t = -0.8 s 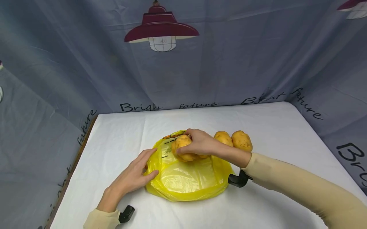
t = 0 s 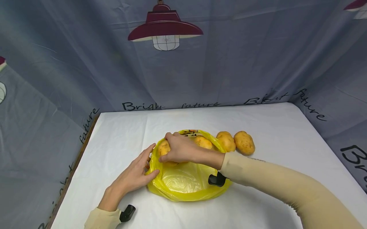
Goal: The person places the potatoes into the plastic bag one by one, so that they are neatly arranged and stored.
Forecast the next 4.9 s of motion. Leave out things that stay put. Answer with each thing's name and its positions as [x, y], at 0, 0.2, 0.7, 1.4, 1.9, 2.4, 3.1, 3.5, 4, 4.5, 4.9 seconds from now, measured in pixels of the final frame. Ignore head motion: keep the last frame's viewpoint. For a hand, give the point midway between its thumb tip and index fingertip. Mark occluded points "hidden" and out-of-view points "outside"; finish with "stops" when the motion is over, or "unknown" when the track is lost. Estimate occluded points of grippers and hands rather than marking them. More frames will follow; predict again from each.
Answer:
right hand: [167, 150] [166, 151] [164, 154] [165, 155] [165, 153] [163, 144] [181, 132] [192, 127] unknown

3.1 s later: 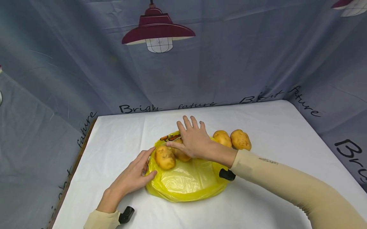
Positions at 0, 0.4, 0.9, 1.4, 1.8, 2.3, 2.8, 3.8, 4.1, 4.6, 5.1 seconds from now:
yellow-brown potato: [241, 140] [241, 140] [241, 140] [241, 140] [241, 140] [241, 140] [241, 141] [239, 141] [240, 142] [243, 141] [248, 144]
right hand: [177, 132] [188, 127] unknown

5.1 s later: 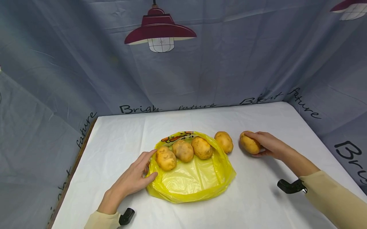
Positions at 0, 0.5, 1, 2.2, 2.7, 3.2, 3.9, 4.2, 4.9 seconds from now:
yellow-brown potato: [250, 143] [252, 142] [248, 143] [225, 150] [217, 157] [210, 160] [208, 168] [208, 169] [214, 171]
right hand: [252, 136] [252, 135] [247, 135] [223, 144] [214, 153] [211, 160] [209, 168] [209, 169] [206, 152]

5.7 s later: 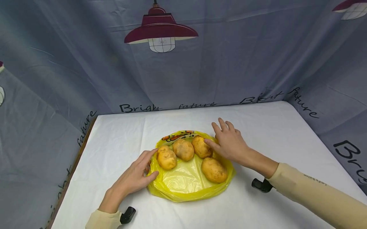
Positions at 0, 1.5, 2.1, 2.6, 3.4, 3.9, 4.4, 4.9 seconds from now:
yellow-brown potato: [224, 138] [224, 138] [222, 140] [222, 140] [228, 140] [232, 137] [228, 135] [220, 139]
right hand: [214, 132] [228, 131] [226, 134] [225, 135] [231, 133] [235, 129] [231, 127] [222, 132]

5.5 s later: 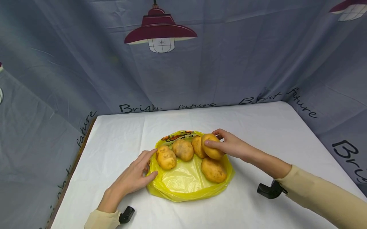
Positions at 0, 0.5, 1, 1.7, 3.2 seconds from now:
yellow-brown potato: [212, 146] [207, 150] [201, 156] [187, 165] hidden
right hand: [213, 140] [207, 144] [200, 151] [187, 165] unknown

